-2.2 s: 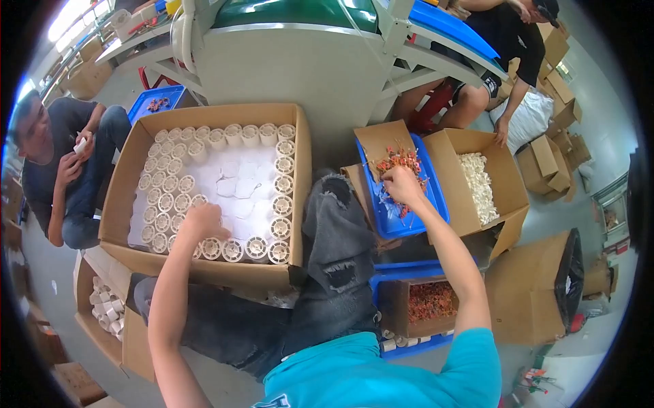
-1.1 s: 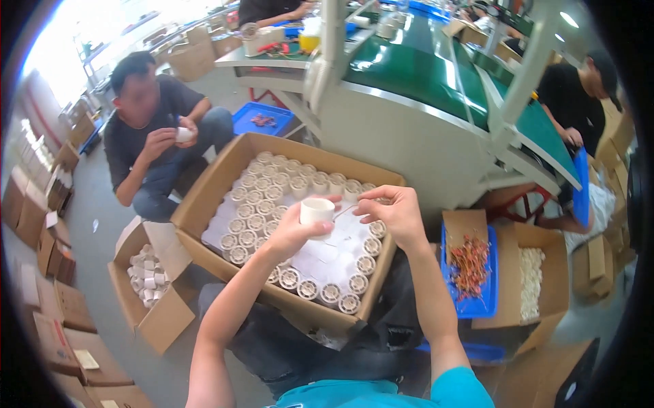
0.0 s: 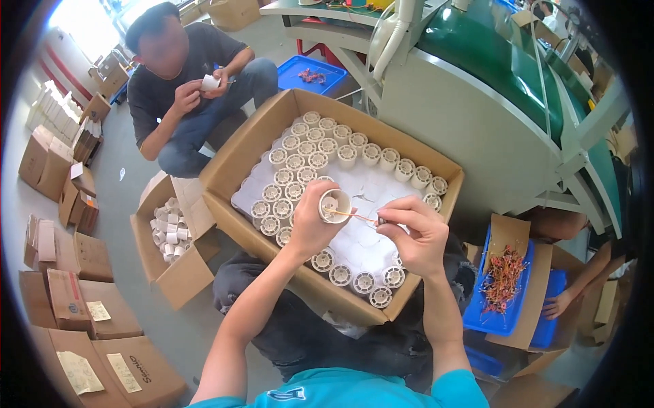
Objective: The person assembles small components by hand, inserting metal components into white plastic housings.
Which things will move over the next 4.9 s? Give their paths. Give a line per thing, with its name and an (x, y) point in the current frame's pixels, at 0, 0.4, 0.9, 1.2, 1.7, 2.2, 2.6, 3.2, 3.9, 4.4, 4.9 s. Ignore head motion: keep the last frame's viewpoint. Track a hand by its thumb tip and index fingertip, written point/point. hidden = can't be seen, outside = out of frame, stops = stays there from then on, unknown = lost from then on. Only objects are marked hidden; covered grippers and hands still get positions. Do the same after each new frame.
white plastic housing: (334, 206) (341, 206) (357, 217) (360, 223) (362, 223) (363, 224) (364, 222) (476, 25) hidden hidden hidden
white plastic housing: hidden hidden hidden hidden hidden hidden hidden (358, 209) (384, 205) (400, 202) (391, 218)
small metal component with wires: (377, 220) (377, 219) (360, 215) hidden hidden hidden hidden hidden hidden hidden hidden
left hand: (353, 212)/(337, 187) (357, 208)/(343, 187) (360, 219)/(359, 197) (368, 227)/(367, 204) (368, 227)/(367, 207) (367, 225)/(368, 205) (367, 225)/(370, 206) (474, 38)/(465, 5) (321, 231)/(327, 208) (388, 222)/(383, 195) (393, 232)/(397, 218)
right hand: (378, 228)/(379, 213) (379, 227)/(379, 215) (368, 222)/(366, 213) (360, 228)/(358, 219) (363, 226)/(359, 217) (361, 225)/(358, 216) (363, 224)/(360, 218) (424, 183)/(426, 170) (484, 201)/(488, 189) (496, 264)/(497, 262) (504, 270)/(507, 266)

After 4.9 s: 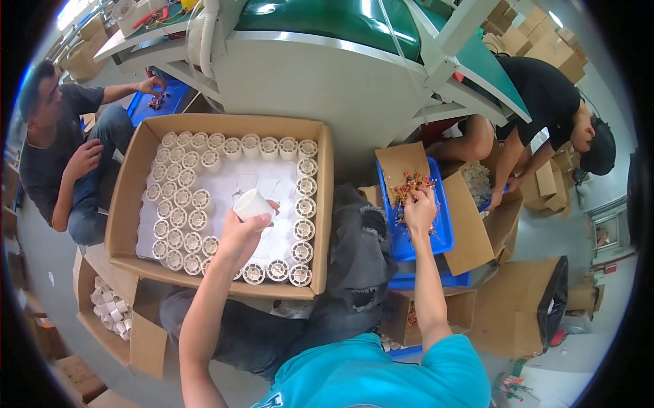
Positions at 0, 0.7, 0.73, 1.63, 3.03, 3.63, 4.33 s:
white plastic housing: (252, 207) (235, 226) (231, 226) (230, 204) (246, 209) (247, 215) (248, 208)
small metal component with wires: hidden (274, 178) (270, 175) (259, 185) hidden hidden hidden
left hand: (268, 216)/(270, 201) (258, 243)/(258, 217) (254, 244)/(253, 219) (246, 205)/(225, 186) (255, 209)/(246, 190) (253, 211)/(244, 194) (253, 204)/(244, 188)
right hand: (412, 195)/(413, 190) (279, 194)/(270, 183) (276, 188)/(268, 176) (266, 187)/(264, 176) (250, 212)/(245, 204) (248, 217)/(243, 210) (251, 211)/(247, 202)

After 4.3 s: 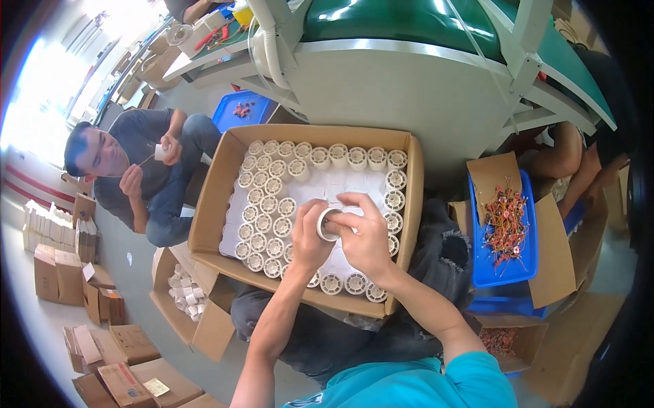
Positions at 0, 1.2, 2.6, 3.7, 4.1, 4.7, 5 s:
white plastic housing: (328, 224) (329, 225) hidden outside outside outside hidden
white plastic housing: (287, 207) (287, 207) (287, 207) (320, 215) (330, 228) (298, 237) (287, 218)
small metal component with wires: hidden hidden hidden hidden (490, 165) (340, 207) (355, 185)
left hand: (336, 218)/(325, 204) (334, 222)/(327, 206) (357, 112)/(357, 90) (324, 218)/(331, 204) (351, 236)/(341, 215) (320, 251)/(309, 230) (316, 229)/(299, 207)
right hand: (332, 227)/(328, 218) (329, 226)/(325, 221) (388, 178)/(389, 161) (502, 186)/(501, 182) (491, 171)/(489, 165) (343, 217)/(335, 202) (357, 198)/(352, 185)

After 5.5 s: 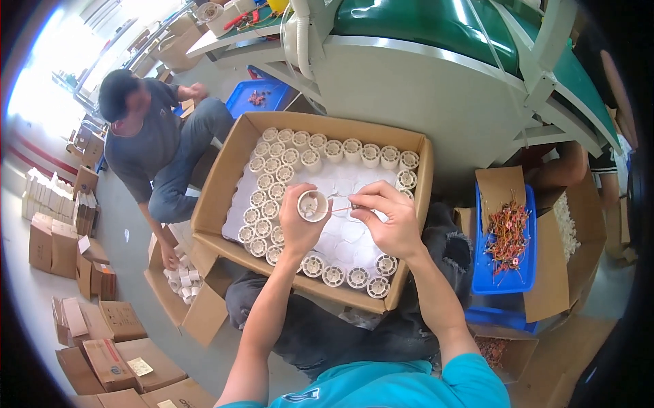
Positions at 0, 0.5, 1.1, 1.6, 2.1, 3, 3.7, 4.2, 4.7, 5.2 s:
white plastic housing: (313, 206) (318, 210) (335, 219) (336, 219) (339, 223) (356, 43) outside outside outside hidden
white plastic housing: (289, 210) (289, 210) (289, 210) (289, 210) (289, 210) (289, 210) (289, 210) (299, 204) (308, 198) (312, 192)
left hand: (331, 203)/(313, 188) (334, 208)/(318, 191) (345, 219)/(340, 201) (349, 220)/(344, 203) (350, 227)/(347, 210) (379, 62)/(355, 23) (370, 98)/(369, 72) (303, 218)/(297, 201) (312, 208)/(305, 187) (312, 205)/(301, 181)
right hand: (355, 213)/(352, 199) (347, 215)/(345, 201) (336, 224)/(334, 215) (340, 221)/(336, 214) (342, 224)/(336, 219) (377, 181)/(381, 164) (375, 184)/(376, 165) (411, 187)/(414, 170) (442, 280)/(448, 283) (494, 218)/(495, 219)

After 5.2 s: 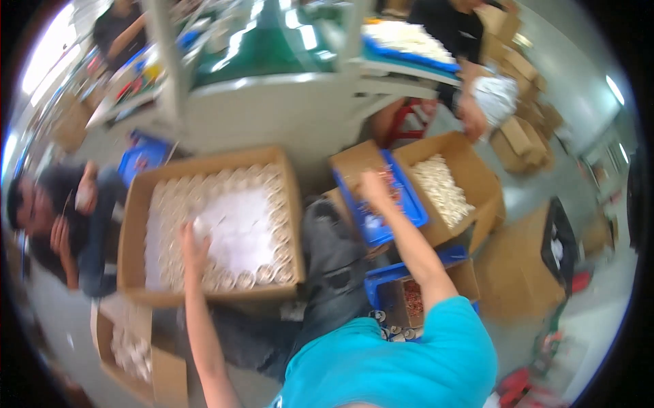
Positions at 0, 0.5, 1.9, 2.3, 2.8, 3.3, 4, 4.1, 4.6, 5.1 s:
white plastic housing: (199, 228) (187, 227) (211, 228) (224, 230) (215, 248) (203, 232) (207, 235) (209, 235) (220, 233) (217, 234)
small metal component with wires: hidden hidden (377, 180) (349, 184) (227, 207) (233, 207) (221, 220) (223, 222) hidden hidden
left hand: (204, 241)/(188, 224) (194, 230)/(176, 219) (229, 227)/(221, 219) (241, 233)/(234, 219) (238, 258)/(232, 245) (219, 230)/(201, 222) (218, 231)/(202, 223) (217, 232)/(203, 223) (222, 233)/(212, 220) (225, 232)/(214, 222)
right hand: (354, 187)/(356, 188) (349, 186)/(352, 184) (382, 187)/(380, 180) (358, 188)/(351, 183) (232, 213)/(225, 205) (238, 209)/(234, 200) (227, 224)/(222, 215) (226, 227)/(221, 217) (221, 237)/(216, 231) (221, 238)/(216, 233)

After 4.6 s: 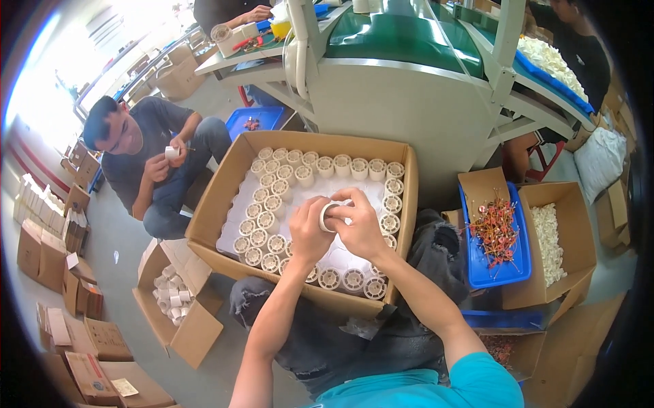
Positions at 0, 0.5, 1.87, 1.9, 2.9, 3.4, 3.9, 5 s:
white plastic housing: (330, 217) (326, 217) (340, 18) (343, 16) (353, 18) (353, 18) (353, 18) hidden
white plastic housing: (387, 244) (387, 244) (387, 244) (387, 244) (387, 244) (388, 242) (322, 187) (305, 199)
small metal component with wires: hidden hidden hidden hidden hidden (459, 219) (395, 164) (370, 190)
left hand: (331, 217)/(326, 200) (335, 218)/(327, 203) (362, 36)/(342, 10) (360, 30)/(341, 6) (384, 262)/(378, 232) (396, 252)/(386, 222) (309, 200)/(320, 179) (328, 208)/(302, 185)
right hand: (329, 222)/(326, 213) (329, 223)/(325, 215) (353, 203)/(356, 188) (351, 205)/(354, 189) (452, 208)/(448, 203) (466, 225)/(464, 222) (400, 173)/(402, 163) (370, 197)/(370, 186)

